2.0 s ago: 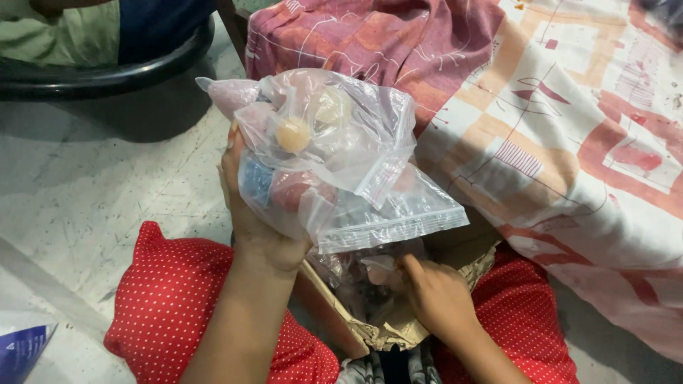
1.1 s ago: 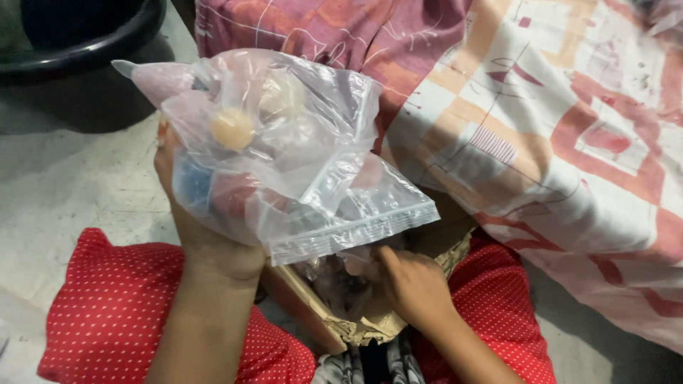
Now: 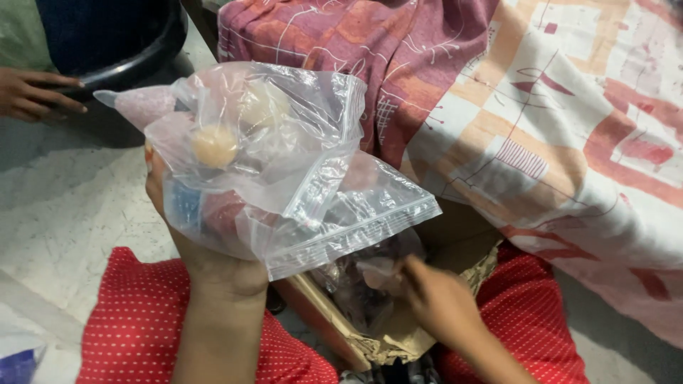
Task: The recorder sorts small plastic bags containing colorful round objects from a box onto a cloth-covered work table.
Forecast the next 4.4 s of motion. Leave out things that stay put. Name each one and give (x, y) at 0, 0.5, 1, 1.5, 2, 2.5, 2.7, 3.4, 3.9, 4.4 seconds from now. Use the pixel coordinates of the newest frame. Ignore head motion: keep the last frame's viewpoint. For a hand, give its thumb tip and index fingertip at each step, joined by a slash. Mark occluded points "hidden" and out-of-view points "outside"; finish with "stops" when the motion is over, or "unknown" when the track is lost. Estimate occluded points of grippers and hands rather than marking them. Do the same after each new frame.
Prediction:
bunch of clear bags with blue, red and pink sponges: (256, 176) (263, 176) (264, 159) (228, 160) (246, 163) (316, 204) (348, 224) (378, 283) (318, 227) (161, 201)
clear bag with yellow, cream and pink sponges: (261, 128) (268, 129) (266, 111) (220, 116) (243, 118) (333, 174) (372, 200) (442, 206) (451, 204) (420, 246)
clear bag with peach and pink sponges: (382, 272) (672, 355) (509, 317) (382, 288) hidden hidden hidden hidden hidden hidden
zip bag with cream and coral sponges: (365, 203) (371, 202) (370, 185) (329, 171) (341, 185) hidden hidden hidden (380, 244) (243, 184)
clear bag with mauve, navy and white sponges: (149, 105) (159, 111) (149, 99) (106, 116) (122, 112) (244, 141) (290, 156) (367, 212) (291, 167) (71, 152)
left hand: (148, 158)/(204, 115) (171, 159)/(214, 122) (155, 140)/(211, 113) (113, 162)/(174, 120) (129, 164)/(194, 118) (234, 181)/(284, 162) (280, 192)/(324, 181) (351, 233)/(385, 234) (261, 192)/(307, 181) (38, 200)/(97, 151)
right hand: (405, 280)/(406, 266) outside unknown

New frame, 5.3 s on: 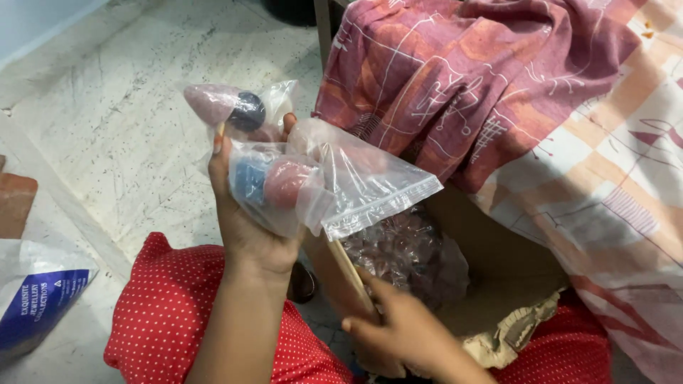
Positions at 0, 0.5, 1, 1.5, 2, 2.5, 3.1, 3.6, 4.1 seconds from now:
bunch of clear bags with blue, red and pink sponges: (293, 171) (281, 183) (291, 188) (318, 194) (341, 243) (325, 231) (269, 205) (287, 208) (396, 281)
zip bag with cream and coral sponges: (363, 176) (358, 187) (360, 197) (385, 209) (396, 264) (489, 254) (367, 295) hidden hidden
clear bag with mauve, navy and white sponges: (241, 109) (222, 118) (243, 128) (272, 133) (316, 174) (315, 177) (244, 150) (268, 150) (400, 219)
open cardboard box: (432, 272) (401, 265) (361, 266) (367, 252) (346, 252) stops
left hand: (212, 143)/(260, 118) (194, 157)/(247, 124) (216, 160)/(264, 136) (240, 170)/(292, 146) (296, 209)/(337, 186) (291, 202)/(330, 193) (215, 180)/(260, 158) (240, 176)/(285, 161) (398, 250)/(413, 244)
right hand: (353, 310)/(361, 265) (362, 354)/(336, 304) (359, 372)/(350, 309) (442, 346)/(435, 334) (438, 338)/(447, 322) (519, 249)/(517, 235) (400, 304)/(392, 291) (379, 323)/(369, 307) (459, 243)/(452, 201)

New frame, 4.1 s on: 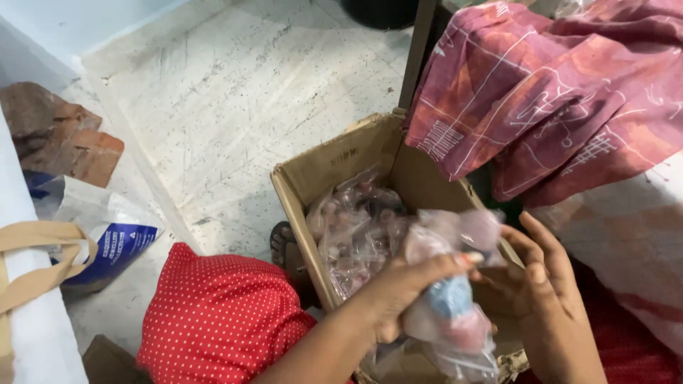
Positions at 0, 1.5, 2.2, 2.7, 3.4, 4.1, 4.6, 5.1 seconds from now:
bunch of clear bags with blue, red and pink sponges: (454, 293) (445, 296) (444, 271) (353, 200) (377, 206) (421, 240) (440, 249) (432, 328)
left hand: (464, 262)/(472, 259) (458, 248)/(454, 219) (444, 226)/(444, 206) (319, 160)/(332, 154) (352, 165)/(355, 172) (423, 200)/(414, 209) (406, 186)/(392, 172) (391, 182)/(381, 168)
right hand: (525, 265)/(518, 223) (424, 295)/(419, 284) (414, 322)/(406, 303) (404, 336)/(400, 332) (423, 297)/(417, 283) (442, 269)/(441, 247) (468, 266)/(470, 260) (446, 328)/(437, 319)

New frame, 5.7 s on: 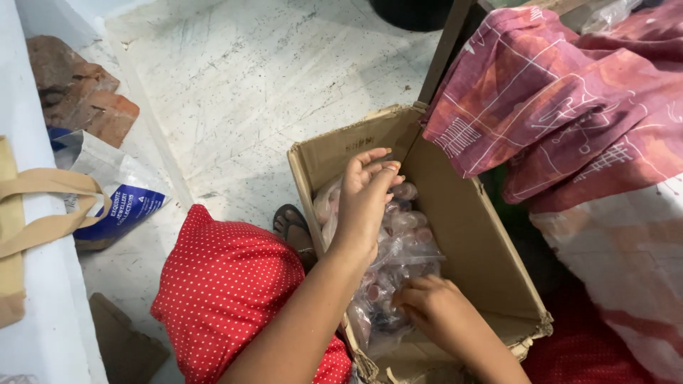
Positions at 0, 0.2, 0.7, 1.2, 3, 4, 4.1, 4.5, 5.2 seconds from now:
left hand: (390, 167)/(385, 153) (394, 171)/(391, 157) (421, 188)/(418, 175) (448, 212)/(448, 198) outside outside outside outside outside
right hand: (405, 311)/(399, 304) (417, 319)/(413, 309) (480, 332)/(491, 333) (536, 338)/(528, 319) outside outside outside outside outside

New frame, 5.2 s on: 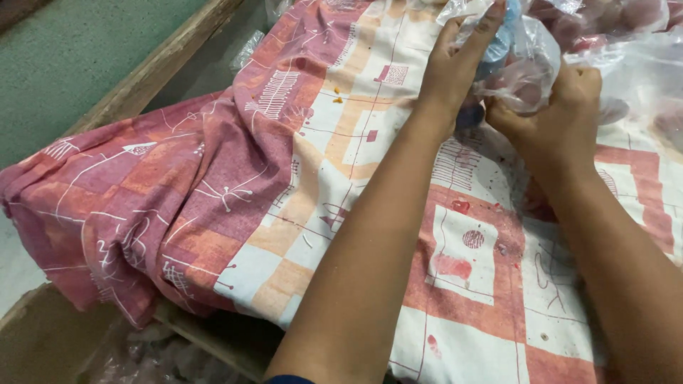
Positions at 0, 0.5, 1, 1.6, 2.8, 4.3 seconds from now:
bunch of clear bags with mostly blue sponges: (510, 59) (472, 34) (279, 196) outside outside outside
clear bag with dusky pink sponges: hidden hidden hidden (220, 322) (262, 311) (349, 277)
left hand: (496, 17)/(500, 29) outside/(450, 1) (189, 126)/(248, 117) (42, 371)/(108, 346) outside outside
right hand: (493, 108)/(527, 71) (472, 64)/(483, 43) (335, 147)/(331, 129) outside/(186, 337) outside/(140, 361) (357, 326)/(346, 311)

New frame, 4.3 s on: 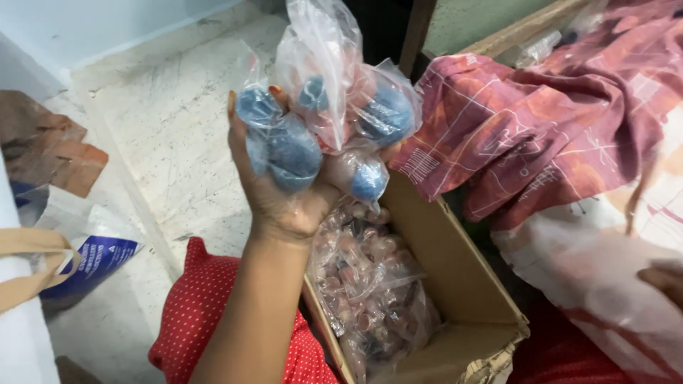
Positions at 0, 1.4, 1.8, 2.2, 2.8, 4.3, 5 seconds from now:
bunch of clear bags with mostly blue sponges: (320, 123) (373, 221) (394, 264) (415, 290) (418, 293) (374, 198) (381, 199)
clear bag with pink and blue sponges: (320, 69) (389, 194) (426, 248) (442, 261) (481, 257) (383, 322) (377, 321)
left hand: (234, 103)/(307, 73) (338, 196)/(369, 178) (374, 241)/(402, 243) (400, 260)/(429, 269) (398, 252)/(427, 262) (325, 166)/(360, 160) (339, 169)/(370, 160)
right hand: (630, 302)/(622, 285) (442, 257)/(433, 245) (455, 255)/(438, 239) (461, 249)/(450, 243) (530, 239)/(517, 226) (410, 329)/(411, 321) (395, 332)/(401, 327)

